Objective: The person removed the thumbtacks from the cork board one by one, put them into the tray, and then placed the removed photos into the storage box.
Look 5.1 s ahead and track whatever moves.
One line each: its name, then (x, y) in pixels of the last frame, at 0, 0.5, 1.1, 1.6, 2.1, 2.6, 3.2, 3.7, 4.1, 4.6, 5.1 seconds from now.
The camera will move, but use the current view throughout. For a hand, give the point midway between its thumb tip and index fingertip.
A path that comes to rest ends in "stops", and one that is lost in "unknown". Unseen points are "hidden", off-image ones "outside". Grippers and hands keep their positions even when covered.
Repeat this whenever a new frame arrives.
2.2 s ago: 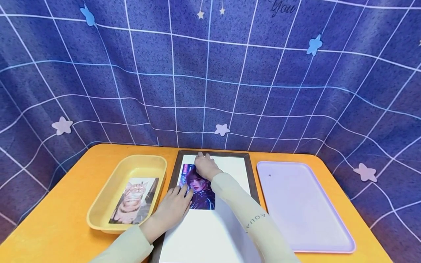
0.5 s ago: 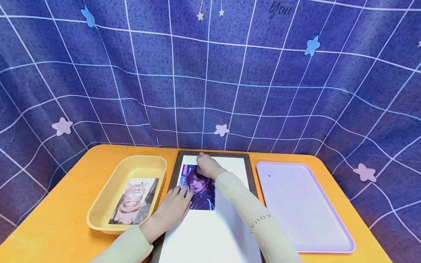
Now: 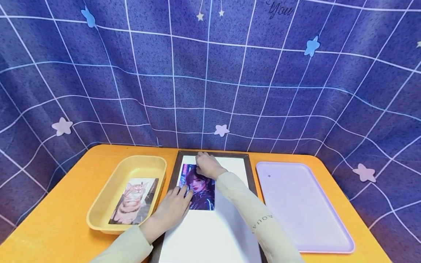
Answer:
small metal thumbtack: hidden hidden (231, 168) (255, 171) (270, 174) (276, 176) (277, 177) hidden hidden hidden (276, 179)
right hand: (194, 168) (201, 167) (227, 167) (251, 169) (265, 173) (271, 176) (272, 178) (268, 171) (254, 167) (234, 170) (218, 172)

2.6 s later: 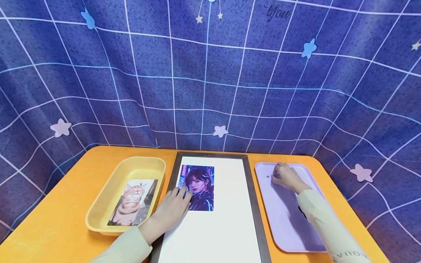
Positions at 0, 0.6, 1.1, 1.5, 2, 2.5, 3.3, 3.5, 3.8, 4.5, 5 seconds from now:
right hand: (270, 177) (271, 178) (267, 172) (253, 168) (233, 170) (217, 172) (207, 170) stops

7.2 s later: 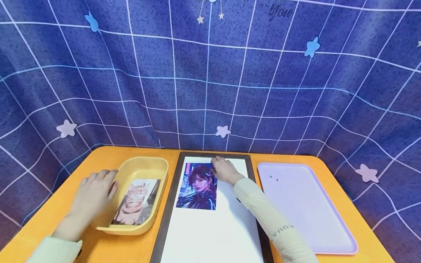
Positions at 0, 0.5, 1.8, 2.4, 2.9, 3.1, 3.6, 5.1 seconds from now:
purple neon portrait photo: (199, 186) (198, 187) (198, 184) (198, 181) (197, 178) (196, 175) (181, 170) hidden
left hand: (113, 176) (106, 180) stops
right hand: (209, 168) (209, 166) (208, 162) (207, 157) (207, 154) (206, 151) (193, 145) unknown

